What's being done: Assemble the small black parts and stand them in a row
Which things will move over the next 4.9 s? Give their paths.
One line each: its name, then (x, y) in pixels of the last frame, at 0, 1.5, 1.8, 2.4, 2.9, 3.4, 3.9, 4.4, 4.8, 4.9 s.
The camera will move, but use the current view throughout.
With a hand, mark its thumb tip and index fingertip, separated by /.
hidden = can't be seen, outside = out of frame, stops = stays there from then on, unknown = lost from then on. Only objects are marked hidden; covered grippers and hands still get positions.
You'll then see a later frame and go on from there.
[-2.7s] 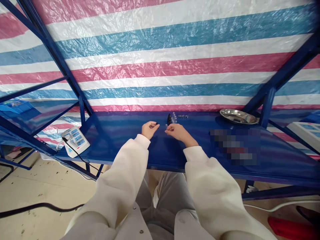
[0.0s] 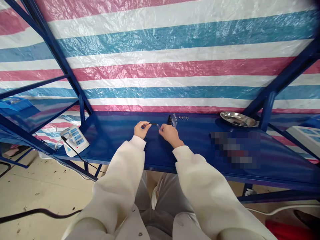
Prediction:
small black cap with wand: (153, 125) (155, 128) (155, 128) (152, 125) (136, 123) stops
small clear vial: (159, 127) (159, 130) (158, 129) (154, 128) (147, 128) (141, 127) (135, 126) stops
left hand: (151, 124)/(149, 124) (154, 128)/(154, 127) (155, 128)/(154, 127) (156, 129)/(153, 130) (138, 124)/(137, 125) (136, 126)/(136, 126) (137, 120)/(133, 119) (167, 132)/(171, 122) (167, 127)/(168, 127) (167, 127)/(167, 127)
right hand: (161, 130)/(162, 131) (159, 131)/(159, 130) (157, 131)/(157, 131) (155, 133)/(155, 130) (156, 132)/(153, 130) (157, 131)/(155, 130) (177, 122)/(177, 119) (176, 129)/(178, 126) stops

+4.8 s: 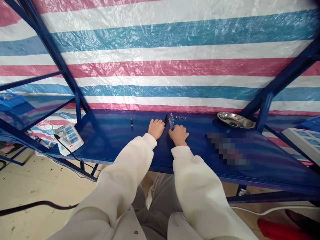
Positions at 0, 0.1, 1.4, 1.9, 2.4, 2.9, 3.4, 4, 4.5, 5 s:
small black cap with wand: (165, 122) (165, 122) (151, 125) (151, 125) (152, 127) (153, 129) (143, 123) (134, 122) stops
small clear vial: (171, 127) (171, 128) (157, 127) (157, 127) (157, 128) (156, 130) (143, 127) (134, 126) stops
left hand: (164, 127)/(164, 127) (163, 127)/(163, 127) (150, 126)/(150, 124) (150, 125)/(150, 124) (153, 128)/(152, 126) (154, 129)/(153, 128) (126, 118)/(130, 121) (125, 120)/(129, 123) (125, 119)/(129, 123) (161, 131)/(164, 123)
right hand: (171, 130)/(173, 128) (171, 130)/(173, 128) (158, 130)/(159, 131) (159, 131)/(159, 132) (160, 130)/(160, 131) (157, 131)/(157, 131) (142, 128)/(144, 129) (136, 127)/(137, 127) (138, 127)/(138, 124) (179, 116)/(181, 113)

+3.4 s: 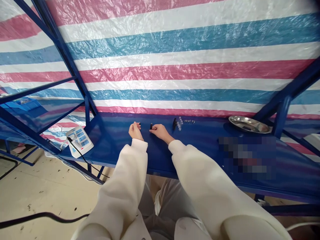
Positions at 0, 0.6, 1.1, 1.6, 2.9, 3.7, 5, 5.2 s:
small black cap with wand: (151, 126) (142, 125) stops
small black cap with wand: hidden hidden hidden (174, 124) (160, 131) (160, 128) (160, 131) (160, 131)
small clear vial: (151, 130) (142, 129) stops
small clear vial: hidden hidden hidden (180, 128) (180, 128) (165, 129) stops
left hand: (135, 121)/(139, 125) (134, 123)/(137, 126) (133, 123)/(138, 126) (170, 135)/(173, 126) (159, 131)/(158, 130) (158, 128)/(157, 128) (160, 132)/(158, 131) (160, 132)/(158, 131)
right hand: (150, 131)/(152, 132) (144, 130)/(145, 130) (146, 130)/(145, 127) (189, 120)/(191, 117) (179, 129)/(180, 130) (166, 132)/(166, 132) stops

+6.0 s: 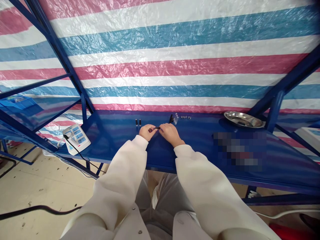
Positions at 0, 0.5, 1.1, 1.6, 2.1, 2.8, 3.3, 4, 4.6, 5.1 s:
small black cap with wand: (156, 128) (151, 123) (144, 122) stops
small black cap with wand: hidden hidden hidden hidden (171, 120) (171, 118) (164, 124) (158, 121) (161, 124) (155, 124)
small clear vial: (159, 129) (151, 127) (144, 126) stops
small clear vial: hidden hidden hidden hidden (176, 121) (177, 121) (176, 121) (164, 123) (164, 125) (155, 127)
left hand: (157, 130)/(156, 129) (130, 116)/(137, 120) (129, 118)/(136, 121) (129, 117)/(136, 121) (167, 132)/(170, 120) (170, 121)/(170, 122) (162, 125)/(162, 125) (157, 122)/(156, 122) (159, 124)/(160, 122) (150, 119)/(152, 121)
right hand: (161, 129)/(161, 131) (151, 128)/(152, 128) (144, 127)/(145, 127) (147, 126)/(147, 123) (176, 125)/(178, 125) (175, 123)/(177, 123) (175, 123)/(176, 124) (165, 125)/(165, 127) (165, 126)/(164, 127) (154, 128)/(156, 129)

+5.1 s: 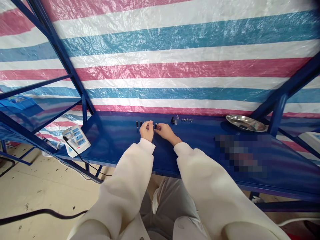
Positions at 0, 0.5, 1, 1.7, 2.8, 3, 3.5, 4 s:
small black cap with wand: (155, 126) (149, 123) stops
small clear vial: (155, 129) (149, 127) stops
left hand: (151, 121)/(153, 123) (138, 119)/(144, 123) (140, 119)/(146, 123) (171, 131)/(172, 125) (173, 126)/(176, 123) (173, 126)/(176, 123) (173, 126)/(176, 125) (172, 129)/(171, 129)
right hand: (155, 130)/(157, 131) (149, 128)/(150, 129) (151, 127)/(151, 126) (175, 125)/(177, 124) (176, 123)/(176, 125) (176, 124)/(176, 125) stops

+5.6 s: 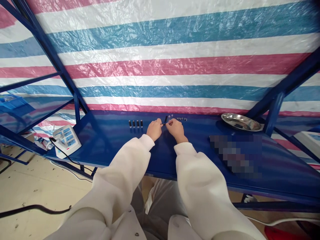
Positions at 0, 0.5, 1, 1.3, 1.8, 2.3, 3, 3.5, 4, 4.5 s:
small black cap with wand: (163, 125) (154, 124) (154, 126) (155, 127) (154, 127) (151, 124) (146, 123) stops
small black cap with wand: (166, 119) (166, 119) (166, 119) (166, 119) (166, 119) (166, 119) (166, 119) (166, 119) (167, 119) (158, 124)
small clear vial: (169, 123) (159, 124) (159, 126) (158, 127) (158, 128) (152, 127) (147, 127) hidden hidden hidden
left hand: (161, 125)/(162, 125) (153, 125)/(153, 124) (155, 125)/(155, 125) (156, 126)/(155, 126) (155, 127)/(155, 127) (142, 119)/(146, 123) (134, 118)/(141, 123) (145, 120)/(149, 126) (153, 125)/(152, 133) (155, 128)/(158, 123)
right hand: (168, 124)/(168, 124) (160, 129)/(159, 128) (161, 129)/(161, 128) (159, 128)/(159, 127) (157, 129)/(157, 129) (150, 128)/(152, 129) (146, 128)/(147, 128) (168, 124)/(168, 124) (166, 122)/(168, 122) (160, 128)/(161, 128)

